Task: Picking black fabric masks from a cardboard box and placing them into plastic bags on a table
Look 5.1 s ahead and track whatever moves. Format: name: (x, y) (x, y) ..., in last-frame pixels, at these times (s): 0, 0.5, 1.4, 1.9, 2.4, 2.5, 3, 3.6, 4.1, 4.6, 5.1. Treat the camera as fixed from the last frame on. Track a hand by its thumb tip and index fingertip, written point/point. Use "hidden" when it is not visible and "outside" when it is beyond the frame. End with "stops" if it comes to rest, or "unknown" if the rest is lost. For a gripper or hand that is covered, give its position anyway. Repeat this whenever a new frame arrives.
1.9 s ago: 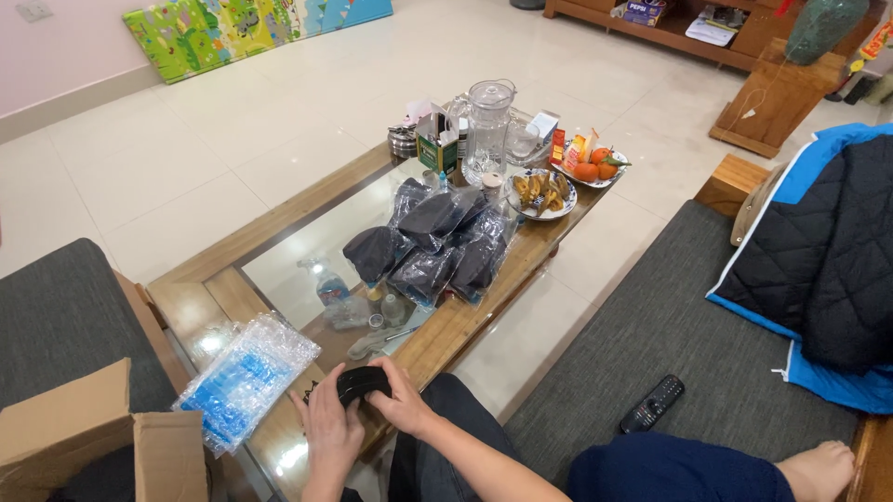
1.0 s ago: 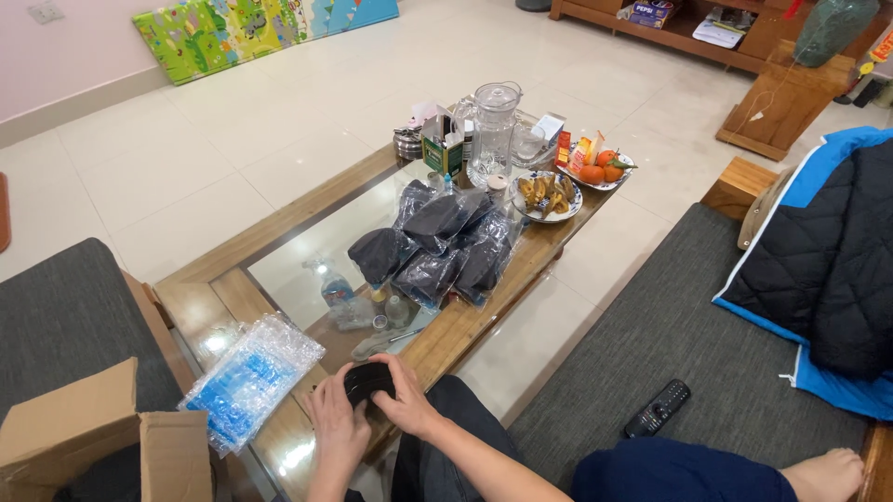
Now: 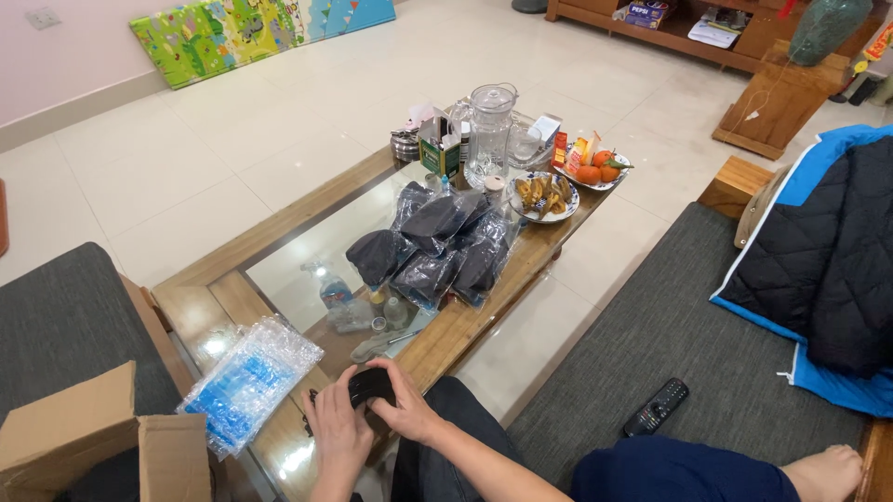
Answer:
stack of black fabric masks: (370, 386) (372, 387) (364, 419) (372, 423) (400, 394) (399, 395) (412, 378) (388, 387) (386, 387) (384, 404) (390, 405)
clear plastic bag with blue print: (253, 383) (253, 383) (253, 383) (253, 383) (253, 383) (251, 381) (316, 394) (326, 411) (324, 410) (316, 408) (318, 405)
left hand: (352, 418)/(354, 370) (367, 414)/(351, 369) (333, 417)/(320, 406) (347, 422)/(349, 407) (284, 411)/(265, 383) (283, 411)/(275, 390) (324, 434)/(334, 409) (362, 420)/(358, 418) (359, 418)/(357, 421) (346, 426)/(345, 427) (356, 425)/(357, 428)
right hand: (374, 401)/(367, 366) (378, 402)/(370, 365) (371, 420)/(366, 402) (379, 432)/(376, 405) (398, 402)/(407, 379) (398, 403)/(407, 382) (407, 380)/(416, 362) (386, 395)/(397, 371) (383, 396)/(394, 374) (380, 409)/(389, 396) (385, 408)/(387, 384)

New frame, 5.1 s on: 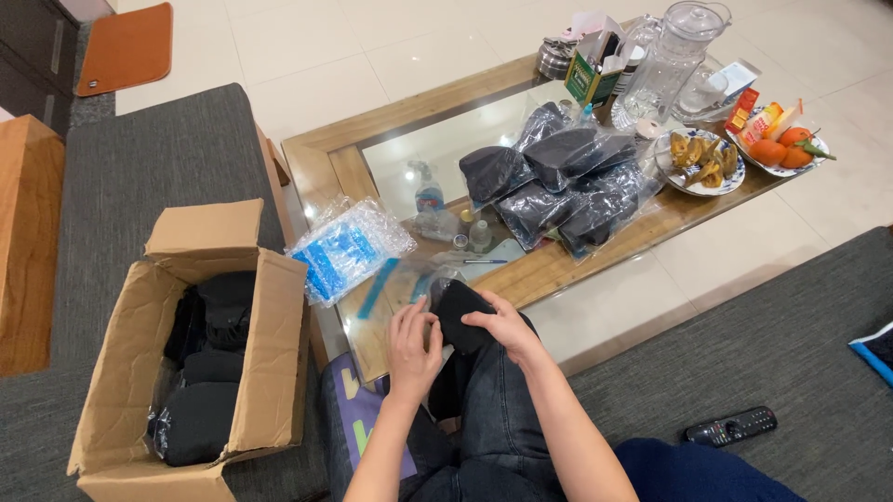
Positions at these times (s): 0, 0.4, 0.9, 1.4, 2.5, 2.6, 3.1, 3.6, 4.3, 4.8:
stack of black fabric masks: (463, 315) (458, 306) (462, 321) (451, 325) (438, 362) (438, 362) (420, 333) (433, 311) (500, 263) (553, 233)
clear plastic bag with blue print: (412, 291) (422, 283) (435, 300) (426, 315) (433, 358) (433, 359) (417, 336) (429, 311) (500, 258) (548, 234)
left hand: (433, 321)/(433, 324) (458, 333)/(456, 321) (412, 325)/(362, 313) (442, 340)/(437, 325) (420, 357)/(419, 333) (418, 354)/(415, 328) (398, 341)/(416, 322) (410, 329)/(397, 308) (389, 315)/(392, 303) (387, 317)/(392, 305)
right hand: (460, 317)/(465, 295) (453, 313)/(457, 289) (464, 309)/(459, 294) (459, 313)/(465, 313) (455, 339)/(446, 319) (455, 332)/(446, 317) (427, 352)/(453, 297) (448, 324)/(453, 277) (503, 274)/(526, 242) (562, 239)/(585, 218)

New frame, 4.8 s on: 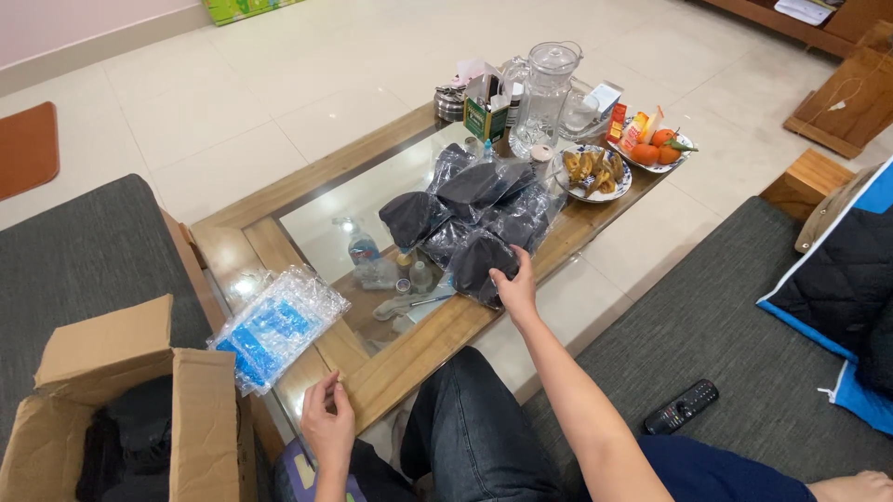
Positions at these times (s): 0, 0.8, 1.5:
right hand: (493, 269)/(510, 245) (464, 284)/(499, 249) (406, 340)/(407, 309)

